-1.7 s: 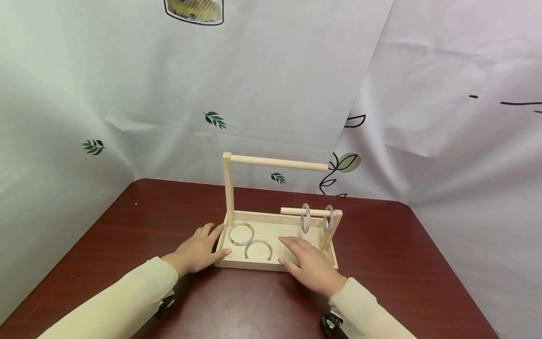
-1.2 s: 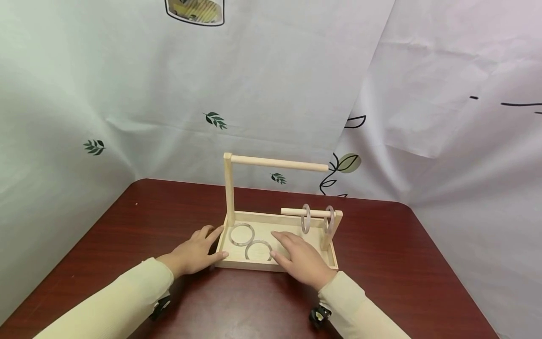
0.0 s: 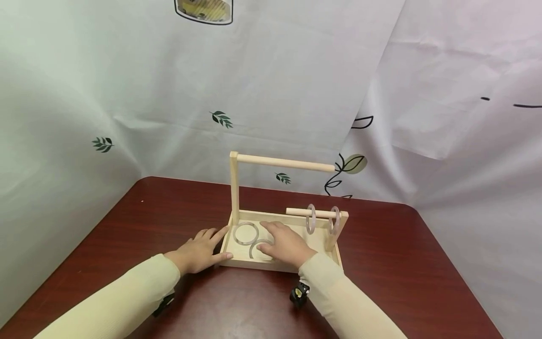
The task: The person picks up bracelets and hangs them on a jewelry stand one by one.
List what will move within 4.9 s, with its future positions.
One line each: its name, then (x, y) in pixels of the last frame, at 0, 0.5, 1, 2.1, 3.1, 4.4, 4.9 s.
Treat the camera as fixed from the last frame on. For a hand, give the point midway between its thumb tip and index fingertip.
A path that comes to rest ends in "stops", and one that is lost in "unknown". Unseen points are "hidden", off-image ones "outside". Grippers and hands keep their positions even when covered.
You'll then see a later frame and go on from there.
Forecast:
translucent gray-purple bangle: (263, 250) (263, 250) (263, 250) (264, 250) (270, 250) (263, 236) (261, 234)
right hand: (255, 236) (254, 244) (258, 249) (262, 251) (271, 257) (257, 241) (255, 238)

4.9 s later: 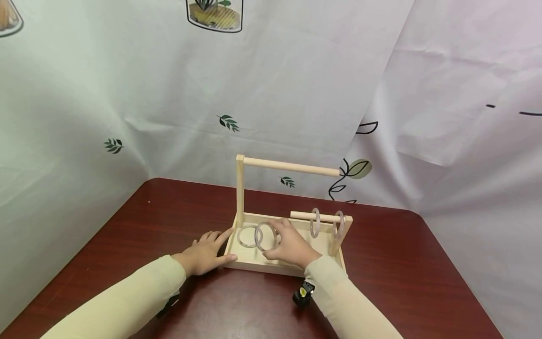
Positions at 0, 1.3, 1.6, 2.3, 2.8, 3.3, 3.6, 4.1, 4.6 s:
translucent gray-purple bangle: (266, 236) (269, 223) (276, 214) (295, 199) (305, 196) (323, 190) (330, 187) (338, 178) (333, 177)
right hand: (260, 240) (263, 224) (270, 216) (291, 199) (302, 196) (319, 192) (328, 188) (335, 180) (329, 176)

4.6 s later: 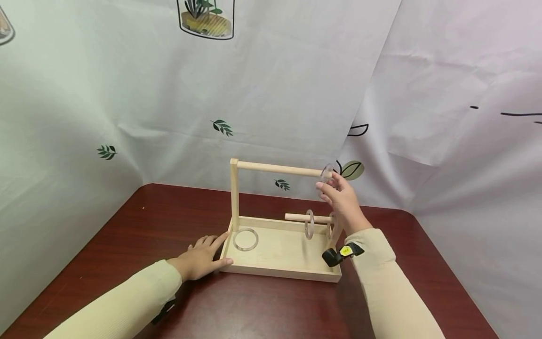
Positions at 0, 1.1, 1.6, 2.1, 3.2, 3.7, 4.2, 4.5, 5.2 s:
translucent gray-purple bangle: (325, 179) (302, 179) (290, 179) (277, 177) (260, 176) (256, 178) (256, 178) (255, 178) (259, 174)
right hand: (321, 178) (297, 178) (286, 178) (273, 177) (255, 176) (251, 176) stops

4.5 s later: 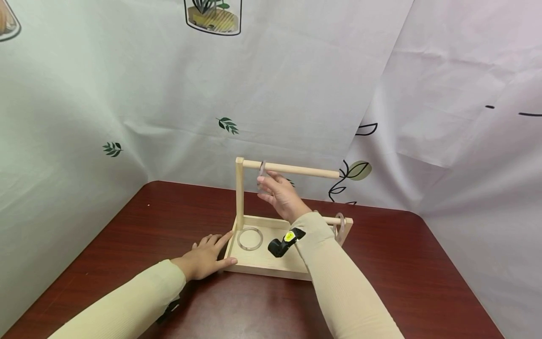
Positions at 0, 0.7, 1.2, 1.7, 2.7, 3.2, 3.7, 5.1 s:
right hand: (258, 175) (256, 178) (254, 187) (251, 198) (243, 228) (243, 234) (243, 239) (244, 245)

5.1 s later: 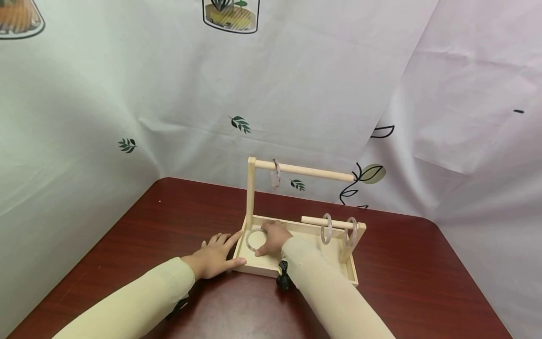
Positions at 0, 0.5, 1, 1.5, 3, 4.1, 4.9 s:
translucent pale lilac bangle: (258, 239) (258, 241) (258, 238) (260, 233) (261, 228) (265, 225) (280, 213)
right hand: (253, 245) (255, 249) (255, 246) (256, 239) (254, 233) (258, 229) (273, 216)

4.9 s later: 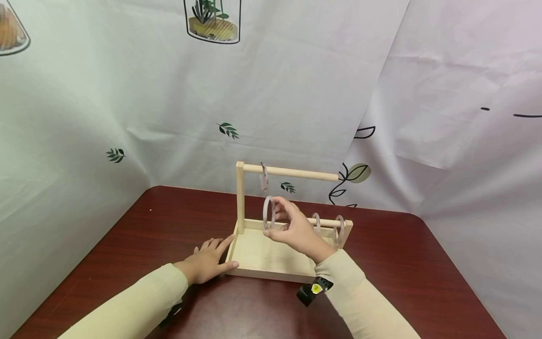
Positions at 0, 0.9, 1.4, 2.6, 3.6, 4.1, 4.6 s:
translucent pale lilac bangle: (268, 214) (304, 199) (320, 195) (340, 177) (331, 179) (324, 181) (313, 182)
right hand: (262, 217) (298, 202) (318, 196) (338, 179) (325, 180) (317, 182) (308, 184)

